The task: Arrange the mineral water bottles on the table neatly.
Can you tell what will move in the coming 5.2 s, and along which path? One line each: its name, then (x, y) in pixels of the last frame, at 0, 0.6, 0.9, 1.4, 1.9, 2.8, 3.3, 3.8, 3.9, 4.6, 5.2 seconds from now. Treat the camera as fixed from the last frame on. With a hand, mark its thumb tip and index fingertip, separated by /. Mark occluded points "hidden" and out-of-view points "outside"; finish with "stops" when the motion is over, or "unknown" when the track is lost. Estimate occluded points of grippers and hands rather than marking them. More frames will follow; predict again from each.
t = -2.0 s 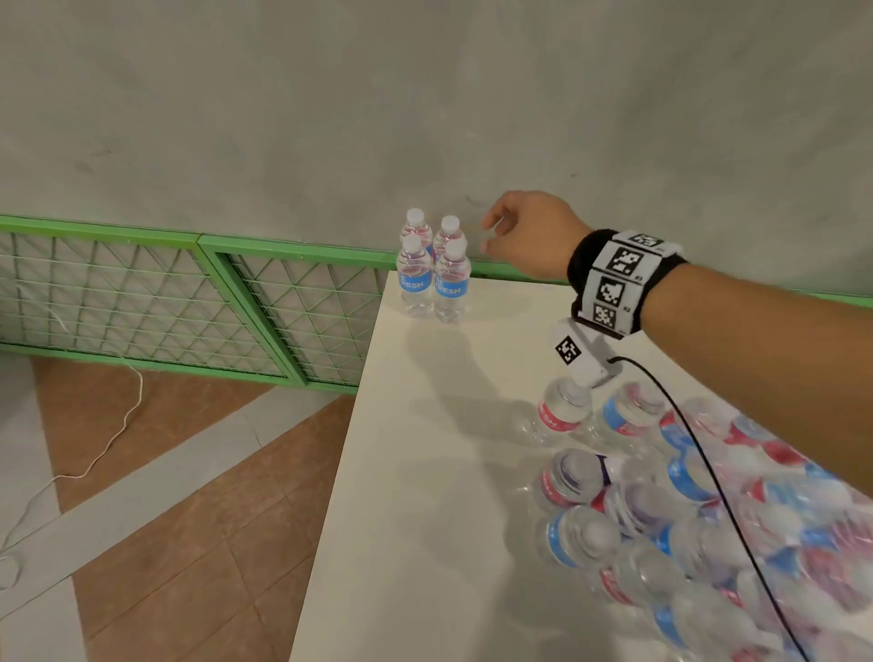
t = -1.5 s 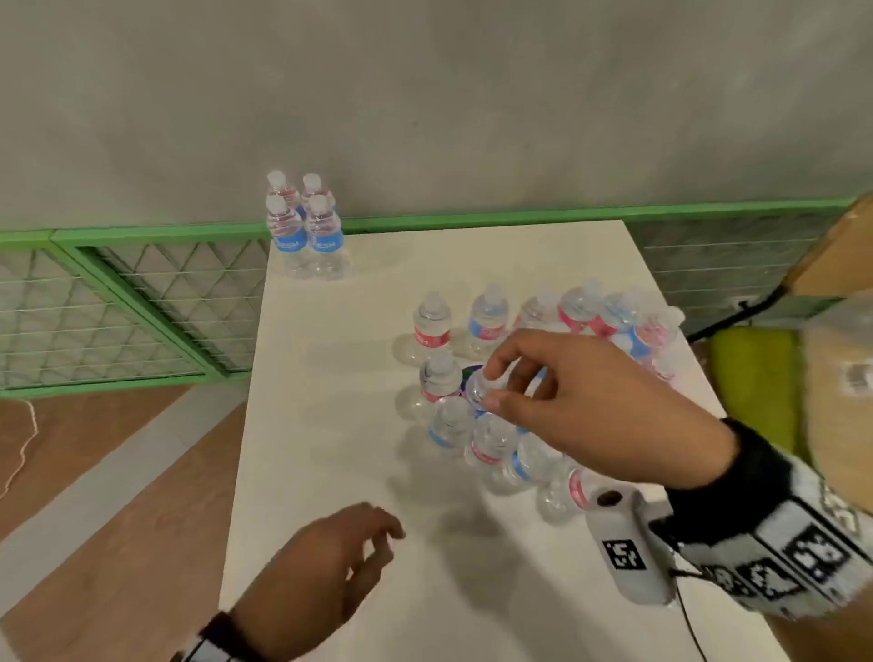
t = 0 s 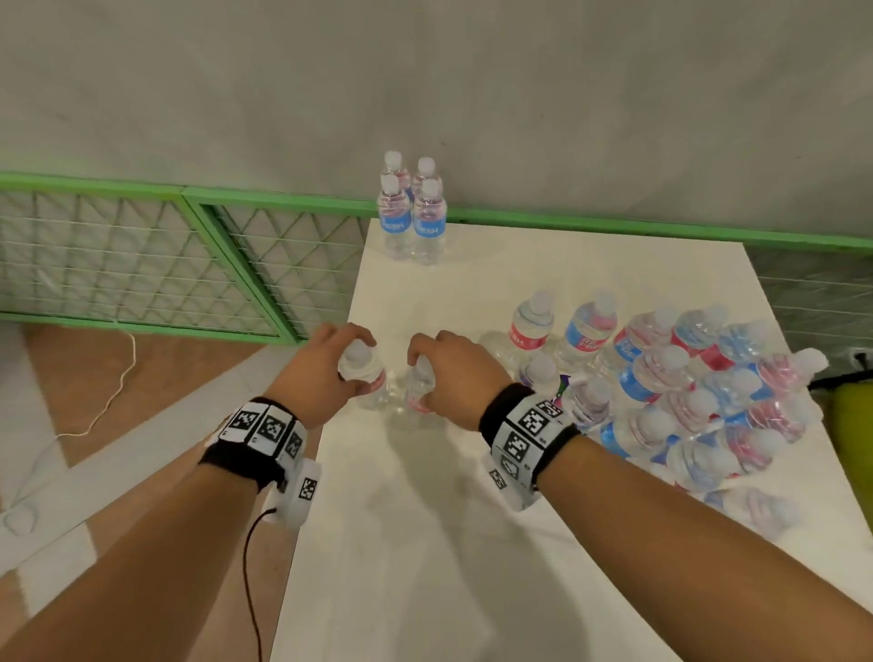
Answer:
small water bottle, blue and pink label: (364, 374) (378, 278) (385, 256) (390, 255) (394, 256) (391, 245) stops
small water bottle, blue and pink label: (420, 386) (431, 272) (427, 254) (428, 253) (427, 254) (425, 254) (425, 254) hidden hidden hidden hidden
left hand: (373, 391)/(373, 349) (368, 279)/(367, 236) (374, 257)/(374, 217) (386, 229)/(376, 215) (399, 226)/(374, 217) (391, 223)/(377, 208) (382, 230)/(365, 207) unknown
right hand: (425, 400)/(416, 365) (425, 273)/(426, 238) (438, 247)/(413, 211) (430, 246)/(415, 215) (431, 245)/(416, 221) (428, 248)/(414, 222) (426, 251)/(414, 220) unknown

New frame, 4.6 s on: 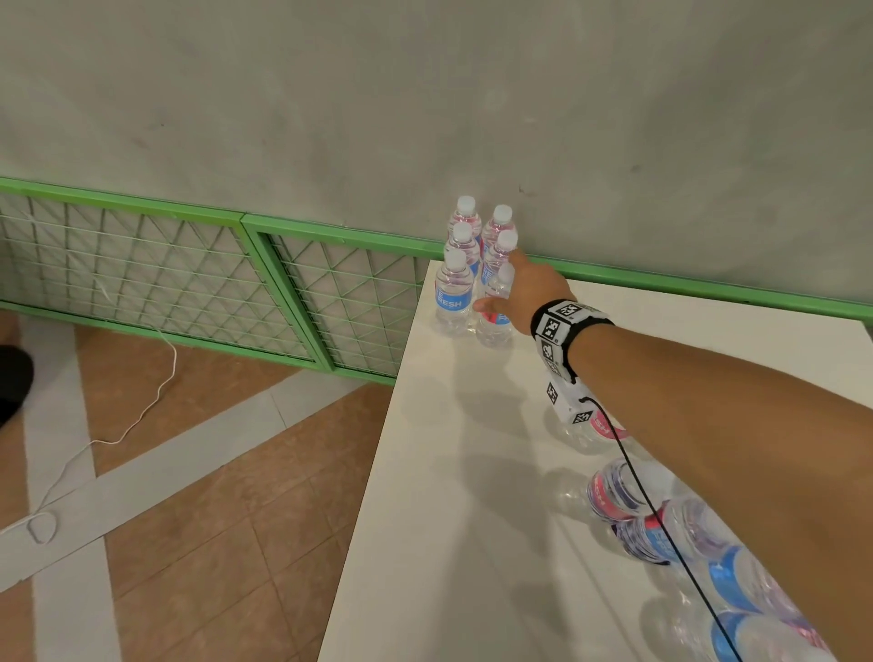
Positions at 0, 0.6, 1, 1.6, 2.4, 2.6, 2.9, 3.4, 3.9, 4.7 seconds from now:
small water bottle, blue and pink label: (597, 424) (597, 424) (597, 424) (597, 424) (597, 424) (597, 424) (597, 424) (597, 424) (597, 424) (620, 410)
small water bottle, blue and pink label: hidden hidden hidden hidden hidden hidden hidden (680, 424) (680, 424) (658, 405)

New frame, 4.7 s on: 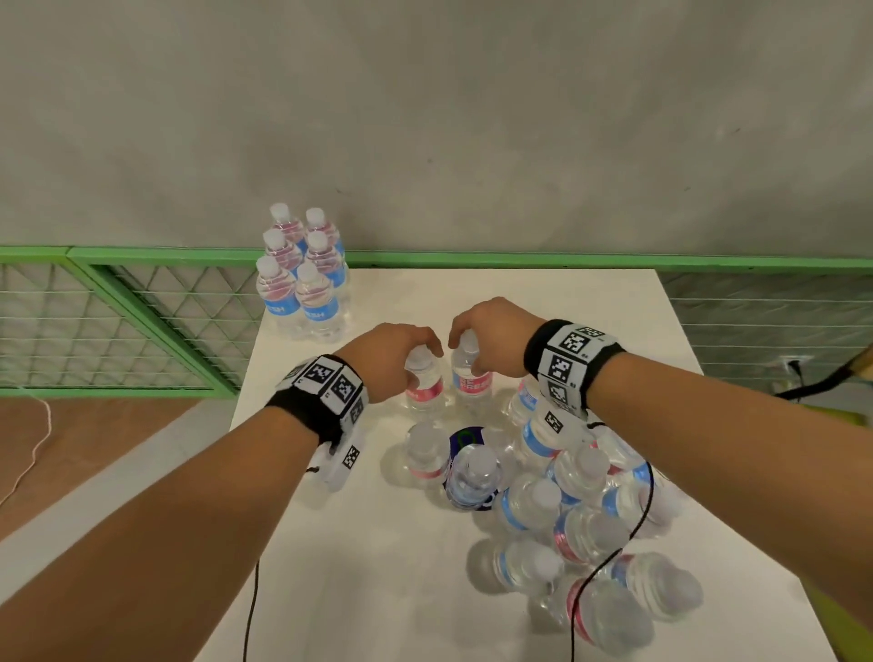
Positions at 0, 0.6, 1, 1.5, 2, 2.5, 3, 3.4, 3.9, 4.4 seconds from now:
small water bottle, blue and pink label: (424, 382) (334, 365) (321, 361) stops
small water bottle, blue and pink label: (472, 371) (403, 290) (374, 260) (368, 251) (366, 250) (366, 249) (370, 251) (376, 254) (370, 254) (364, 251)
left hand: (411, 382)/(438, 353) (322, 358)/(330, 323) (307, 352)/(314, 321) stops
right hand: (474, 370)/(454, 345) (402, 275)/(390, 255) (381, 257)/(361, 216) (379, 263)/(350, 214) (374, 266)/(349, 223) (382, 261)/(354, 242) (383, 260)/(349, 230) (383, 253)/(356, 230) (374, 250)/(352, 220) (370, 258)/(344, 217)

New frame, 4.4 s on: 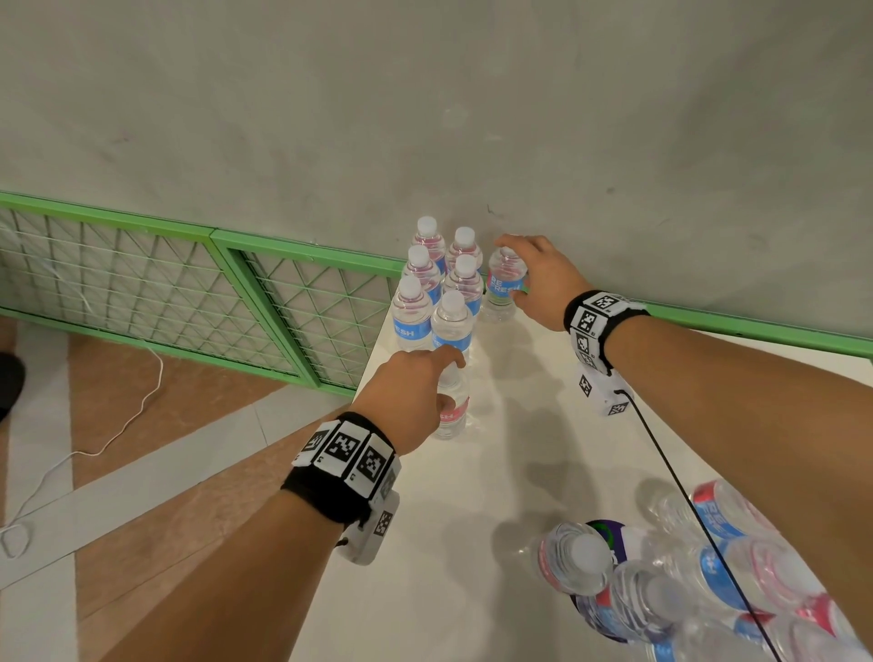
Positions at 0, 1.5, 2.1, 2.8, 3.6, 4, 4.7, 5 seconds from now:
small water bottle, blue and pink label: (452, 403) hidden hidden hidden hidden hidden (539, 279) (539, 279)

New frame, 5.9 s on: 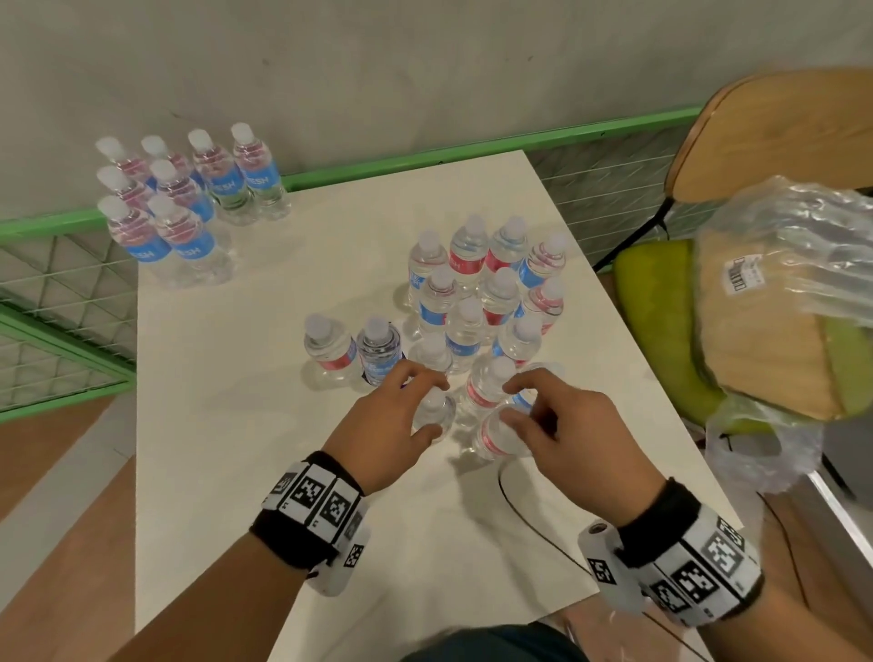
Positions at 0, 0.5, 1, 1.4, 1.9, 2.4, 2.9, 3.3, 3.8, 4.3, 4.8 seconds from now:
small water bottle, blue and pink label: (434, 412) (431, 413) (321, 447) (177, 313) (268, 232) (295, 195) (295, 181) stops
small water bottle, blue and pink label: (502, 433) (493, 432) (389, 461) (237, 267) (332, 205) (329, 176) stops
left hand: (441, 431)/(448, 388) (440, 435)/(447, 387) (319, 460)/(316, 416) (177, 320)/(154, 282) (258, 219)/(235, 188) (283, 176)/(270, 149) (287, 150)/(270, 118) (291, 138)/(284, 116) (270, 140)/(288, 125) (270, 138)/(279, 123) (282, 132)/(279, 118)
right hand: (506, 423)/(507, 394) (498, 456)/(486, 408) (381, 465)/(365, 425) (229, 259)/(221, 222) (319, 185)/(316, 171) (327, 148)/(325, 143) (321, 152)/(323, 145) stops

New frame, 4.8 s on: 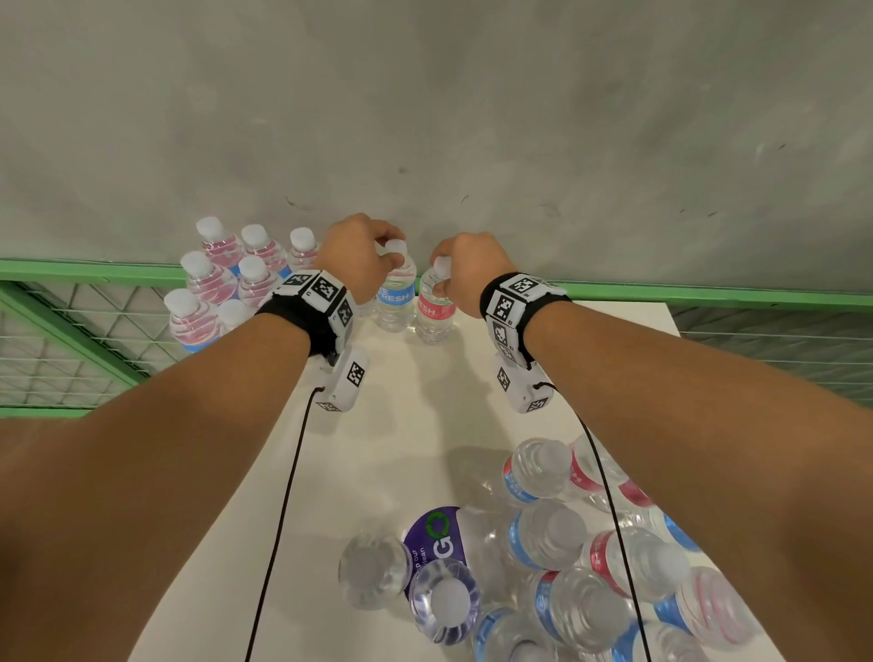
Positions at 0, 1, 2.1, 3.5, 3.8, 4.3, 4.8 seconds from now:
left hand: (398, 251)/(400, 233) (319, 284)/(354, 227) (332, 290)/(363, 230) unknown
right hand: (436, 284)/(438, 266) (406, 279)/(383, 235) (405, 261)/(386, 229) unknown

